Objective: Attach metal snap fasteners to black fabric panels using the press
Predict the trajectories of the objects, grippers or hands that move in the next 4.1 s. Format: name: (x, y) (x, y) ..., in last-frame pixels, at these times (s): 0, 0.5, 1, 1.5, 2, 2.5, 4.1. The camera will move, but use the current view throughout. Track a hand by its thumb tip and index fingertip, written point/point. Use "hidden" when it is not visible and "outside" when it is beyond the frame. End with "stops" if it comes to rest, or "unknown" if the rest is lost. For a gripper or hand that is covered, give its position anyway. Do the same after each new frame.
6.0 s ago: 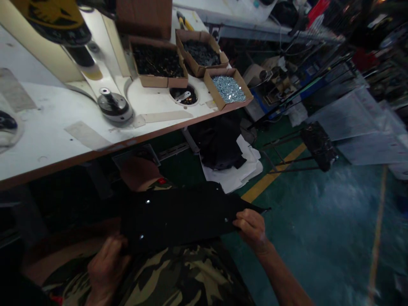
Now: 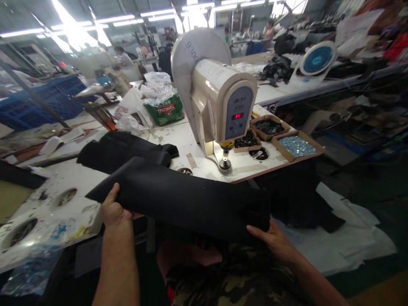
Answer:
black fabric panel: (182, 200) (169, 189) (169, 176) (159, 184) stops
right hand: (249, 226)/(244, 219) (232, 226)/(223, 212) (238, 212)/(239, 202) (246, 138)/(243, 136) (242, 138)/(241, 139) (242, 138)/(242, 139) (227, 155)/(228, 154)

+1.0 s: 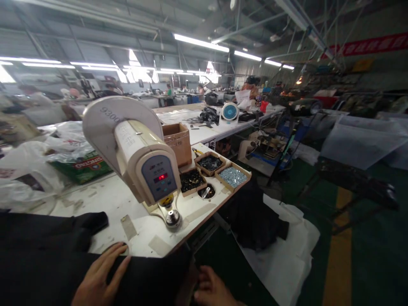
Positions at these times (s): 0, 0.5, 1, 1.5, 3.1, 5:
black fabric panel: (80, 279) outside outside outside outside outside
right hand: (196, 285)/(198, 262) (189, 182)/(187, 181) (188, 181)/(188, 181) (188, 182)/(188, 182) (168, 211)/(171, 208) (228, 177)/(229, 177)

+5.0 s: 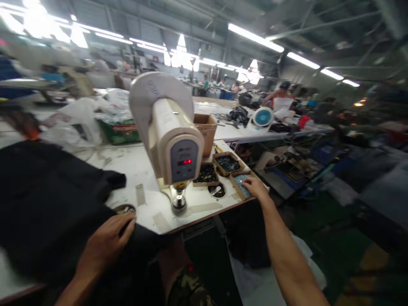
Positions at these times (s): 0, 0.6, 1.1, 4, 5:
black fabric panel: (73, 238) (66, 242) (66, 244) (80, 223) (62, 240)
right hand: (243, 183)/(244, 184) (248, 178)/(249, 177) (242, 176)/(244, 175) (226, 161)/(228, 161) (183, 196)/(182, 196)

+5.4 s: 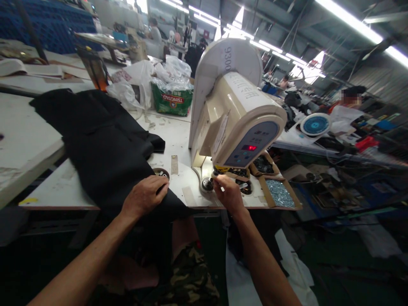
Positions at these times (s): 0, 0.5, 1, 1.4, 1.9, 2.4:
black fabric panel: (118, 178) (117, 179) (117, 179) (127, 183) (135, 187) (147, 198)
left hand: (168, 187)/(169, 184) (167, 187)/(170, 183) (167, 187)/(170, 184) (168, 189)/(168, 189) (182, 197)/(180, 193) (204, 206)/(197, 204)
right hand: (216, 183)/(211, 181) (215, 183)/(211, 180) (218, 184)/(217, 179) (182, 211)/(186, 195) (184, 212)/(182, 211) (206, 209)/(206, 208)

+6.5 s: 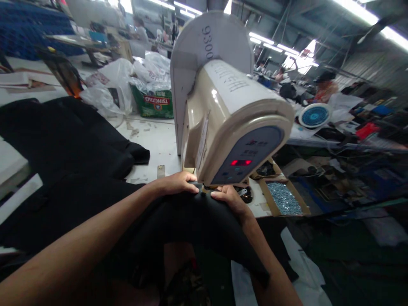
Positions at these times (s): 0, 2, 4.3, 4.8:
black fabric panel: (137, 223) hidden (124, 211) (123, 212)
right hand: (212, 196)/(208, 193) (262, 162)/(265, 163) (280, 194)/(280, 194) (287, 187)/(286, 190)

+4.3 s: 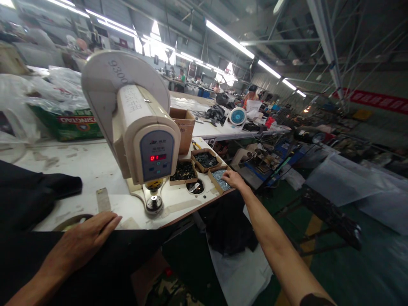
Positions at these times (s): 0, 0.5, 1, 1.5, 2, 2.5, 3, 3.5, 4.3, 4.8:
black fabric panel: (48, 259) (47, 261) outside outside outside outside (18, 276) outside outside outside
silver snap fastener part: hidden hidden (219, 173) (156, 196) (153, 198) hidden hidden hidden hidden hidden
left hand: (117, 222)/(118, 221) (118, 222)/(118, 223) (119, 221)/(113, 229) (117, 221)/(113, 227) (118, 221)/(112, 228) (117, 222)/(111, 230) (119, 221)/(114, 227) (117, 222)/(112, 228) stops
right hand: (223, 178)/(223, 179) (225, 172)/(226, 174) (215, 174)/(217, 174) (155, 197)/(158, 199) (152, 200)/(155, 202) (199, 185)/(200, 183) (207, 208)/(202, 198) (197, 204)/(194, 202) (156, 201)/(154, 200) (159, 201)/(154, 199)

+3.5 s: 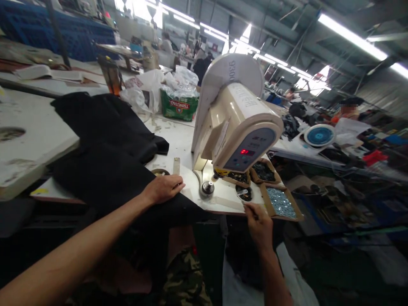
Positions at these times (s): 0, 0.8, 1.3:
right hand: (246, 207)/(243, 204) (215, 185)/(212, 183) (216, 186)/(213, 182)

